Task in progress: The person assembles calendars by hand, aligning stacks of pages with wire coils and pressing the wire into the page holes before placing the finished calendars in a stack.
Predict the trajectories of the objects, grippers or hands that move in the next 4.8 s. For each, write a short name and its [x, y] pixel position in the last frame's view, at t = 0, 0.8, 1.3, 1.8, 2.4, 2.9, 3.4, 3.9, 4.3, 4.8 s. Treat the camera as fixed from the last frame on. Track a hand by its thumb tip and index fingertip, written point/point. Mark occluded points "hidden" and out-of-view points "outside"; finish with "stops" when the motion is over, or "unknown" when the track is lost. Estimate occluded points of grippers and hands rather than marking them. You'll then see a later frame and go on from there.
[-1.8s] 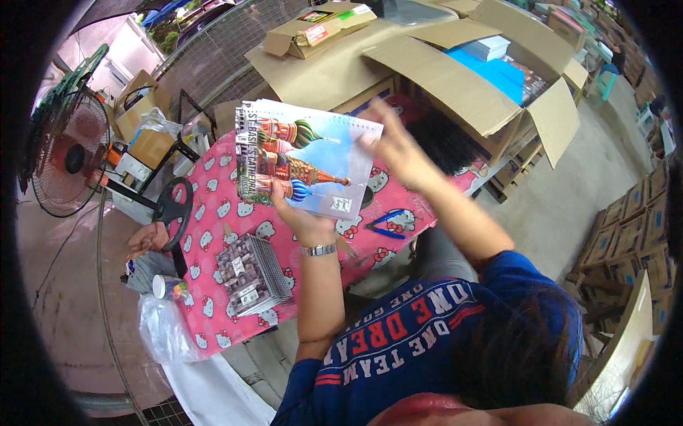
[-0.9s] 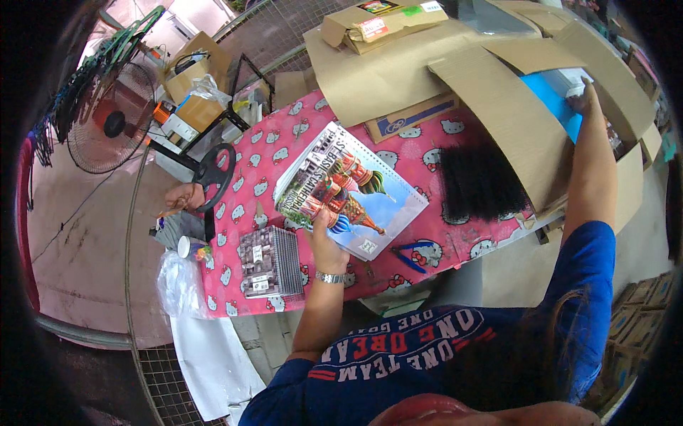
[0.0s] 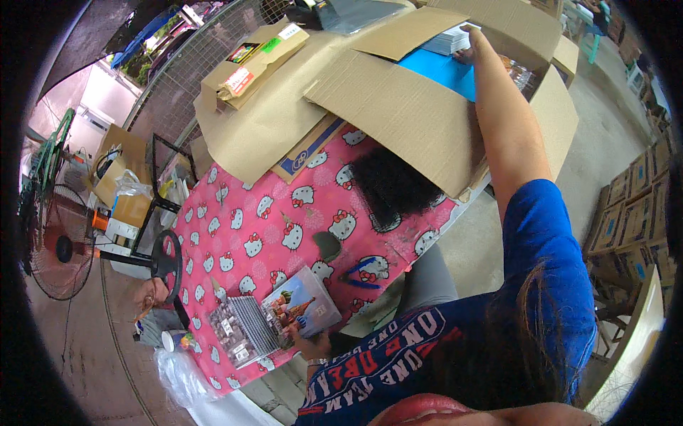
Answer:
cathedral-cover calendar: [301, 309] [306, 297] [310, 302] [314, 308] [308, 312] [305, 339] [303, 347] [299, 342] [284, 363] [273, 332]
stack of cathedral-print covers: [301, 300] [309, 290] [306, 290] [303, 286] [301, 288] [307, 300] [307, 300] [307, 300] [307, 300] hidden
stack of white lined pages: [448, 40] [457, 34] [456, 41] [455, 46] [451, 37] [460, 41] [450, 28] [411, 89] [281, 280] [301, 285]
left hand: [288, 327]/[300, 316] [304, 312]/[308, 303] [296, 325]/[301, 317] [305, 324]/[310, 323] [300, 335]/[308, 332] [291, 353]/[295, 351] [298, 363]/[303, 360] [296, 359]/[300, 355] [278, 380]/[282, 377] [270, 352]/[271, 347]
right hand: [459, 23]/[461, 36] [392, 28]/[425, 4] [412, 38]/[419, 19] [460, 20]/[464, 24] [455, 15]/[451, 24] [466, 19]/[462, 24] [467, 16]/[461, 18] [496, 123]/[472, 103] [322, 265]/[314, 262] [325, 286]/[326, 275]

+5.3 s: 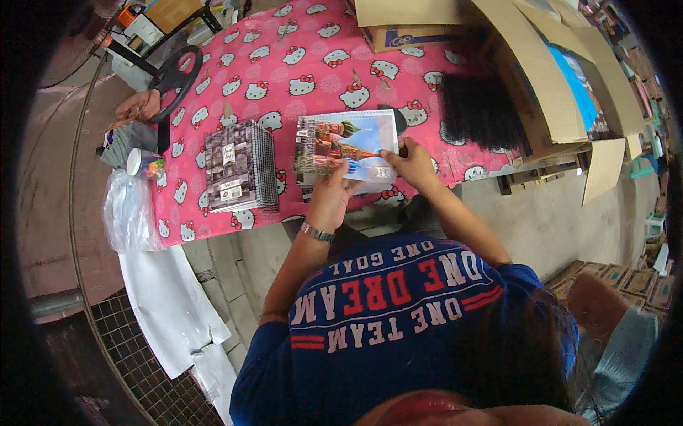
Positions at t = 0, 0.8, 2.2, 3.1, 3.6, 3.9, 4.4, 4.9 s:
cathedral-cover calendar: [347, 147] [341, 157] [335, 156] [335, 162] [337, 159] [336, 157] [335, 148] [333, 152]
stack of white lined pages: [347, 177] [358, 187] stops
black wire coil: hidden hidden [446, 93] [415, 123] [418, 121] [413, 129] hidden hidden
left hand: [344, 160]/[351, 160] [305, 151]/[287, 136] [384, 135]/[375, 121] [377, 137]/[368, 127] [377, 133]/[372, 120] [369, 144]/[376, 123] [391, 134]/[391, 120] [397, 138]/[395, 121]
right hand: [382, 154]/[396, 153] [370, 146]/[372, 131] [442, 98]/[444, 90] [406, 131]/[391, 121] [403, 129]/[391, 125] [390, 144]/[387, 122] [408, 134]/[402, 115] [409, 131]/[404, 119]

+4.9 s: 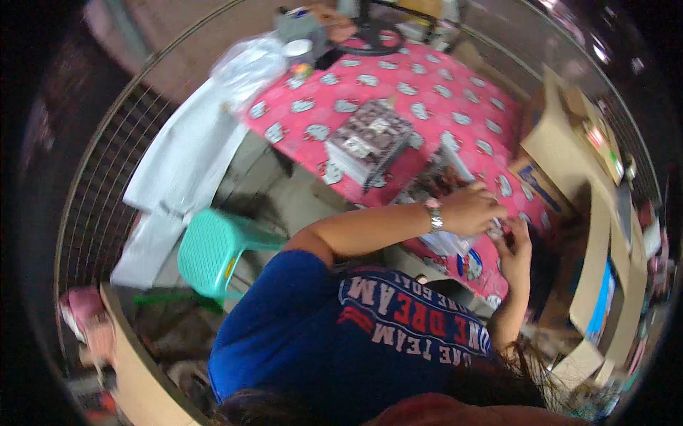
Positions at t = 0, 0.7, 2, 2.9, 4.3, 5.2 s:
cathedral-cover calendar: [448, 198] [452, 210] [459, 214] [461, 212] [456, 216] [463, 209]
dark green pad: hidden [476, 211] [486, 228] [505, 232] [473, 198] [504, 198]
black wire coil: hidden [479, 240] [485, 247] [490, 243] hidden [497, 250]
left hand: [491, 227]/[498, 217] [462, 216]/[466, 194] [468, 231]/[473, 210] [468, 231]/[478, 207] [470, 210]/[471, 191] [466, 211]/[468, 193]
right hand: [501, 231]/[503, 221] [469, 219]/[482, 213] [496, 242]/[489, 220] [504, 241]/[494, 215] [479, 215]/[487, 209] [506, 204]/[513, 211]

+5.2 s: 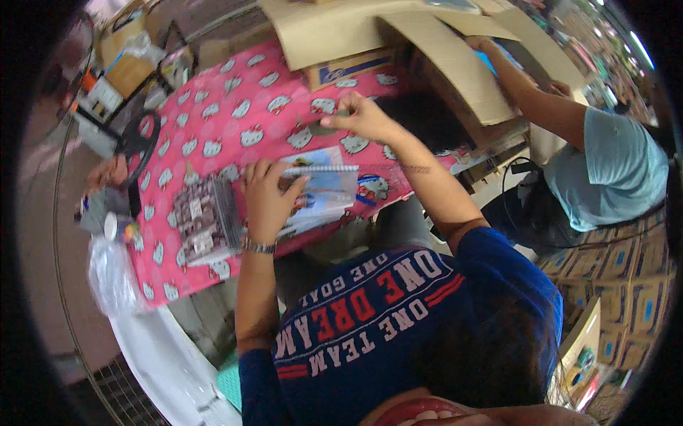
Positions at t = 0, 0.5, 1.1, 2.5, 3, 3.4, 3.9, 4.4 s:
cathedral-cover calendar: [304, 183] [309, 193] [311, 189] [323, 174] [305, 176] [316, 168] [319, 175] [315, 182]
dark green pad: [327, 125] [310, 157] [302, 157] [309, 157] [298, 153] [365, 144] [324, 124] [293, 152]
black wire coil: [368, 168] [357, 180] [342, 175] [329, 156] [304, 152] [339, 138] [324, 160] [318, 168]
left hand: [307, 181]/[292, 168] [312, 181]/[294, 170] [312, 179]/[289, 165] [290, 166]/[276, 161] [283, 164]/[270, 158] [276, 161]/[270, 152] [283, 171]/[271, 161] [289, 172]/[274, 162]
right hand: [333, 127]/[346, 122] [322, 149]/[304, 150] [314, 157]/[301, 155] [310, 162]/[311, 152] [294, 158]/[290, 150] [339, 134]/[344, 129] [324, 133]/[321, 133] [300, 151]/[287, 152]

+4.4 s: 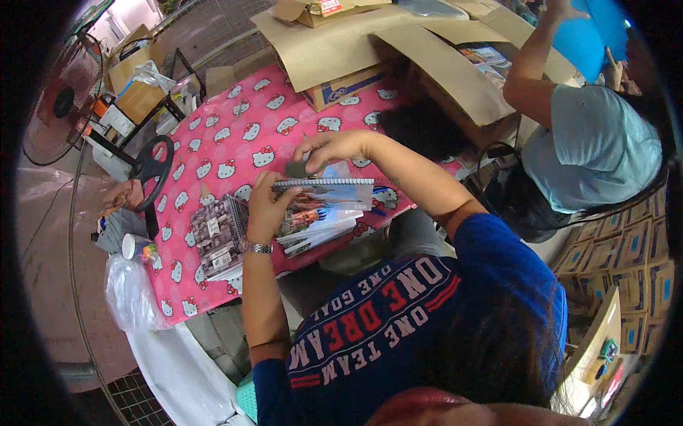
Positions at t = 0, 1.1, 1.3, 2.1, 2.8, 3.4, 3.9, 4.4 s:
cathedral-cover calendar: [322, 196] [316, 184] [308, 186] [296, 187] [216, 240] stops
dark green pad: [300, 169] [358, 156] stops
blue-handled pliers: [377, 207] [365, 201] [367, 169] [302, 206] [377, 203] stops
black wire coil: [323, 182] [297, 153] [299, 158] [288, 165] [194, 249] stops
cathedral-cover calendar: [318, 217] [318, 217] [318, 217] [318, 217] [318, 217] [318, 217] [315, 199] [309, 184]
black wire coil: hidden hidden hidden hidden hidden hidden [406, 135] [397, 146]
left hand: [298, 189]/[284, 181] [272, 190]/[269, 190] [283, 189]/[277, 184] [263, 200]/[259, 192] [202, 271]/[194, 269] [245, 229]/[223, 212] [300, 181]/[293, 163] [302, 168]/[300, 159]
right hand: [307, 168]/[295, 170] [370, 208]/[369, 185] [364, 185]/[366, 161] [316, 212]/[309, 192] [403, 128]/[412, 121] [403, 132]/[403, 128] [401, 132]/[402, 127] [394, 134]/[390, 135]

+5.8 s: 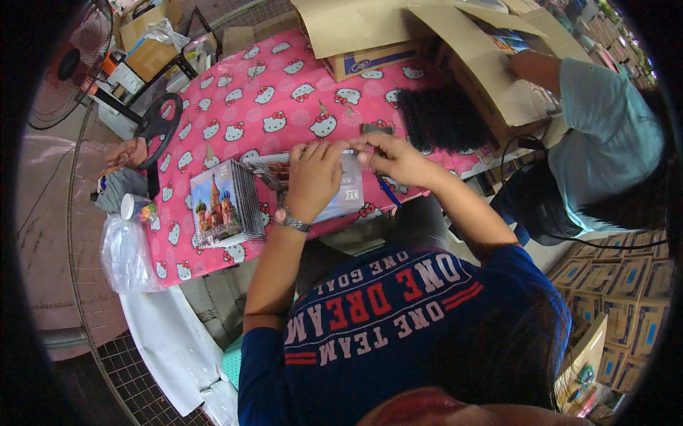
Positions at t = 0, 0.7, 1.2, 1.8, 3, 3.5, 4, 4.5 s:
dark green pad: [375, 130] [368, 132] [378, 146] [371, 149] [333, 157] [314, 157] [304, 153] [327, 116]
cathedral-cover calendar: [309, 181] [291, 191] [310, 186] [297, 189] [329, 191] [303, 207] [295, 209] [309, 186]
black wire coil: [379, 155] [366, 167] [371, 172] [366, 177] [362, 179] [345, 176] [333, 172] [326, 154]
left hand: [339, 162]/[343, 146] [330, 171]/[326, 157] [355, 180]/[337, 162] [353, 184]/[329, 165] [322, 182]/[304, 163] [301, 178]/[290, 164] [288, 175]/[275, 163] [290, 166]/[281, 159]
right hand: [365, 154]/[356, 146] [363, 140]/[378, 126] [374, 154]/[351, 151] [359, 162]/[343, 156] [329, 164]/[315, 162] [315, 160]/[300, 159] [304, 162]/[288, 161] [329, 128]/[335, 123]

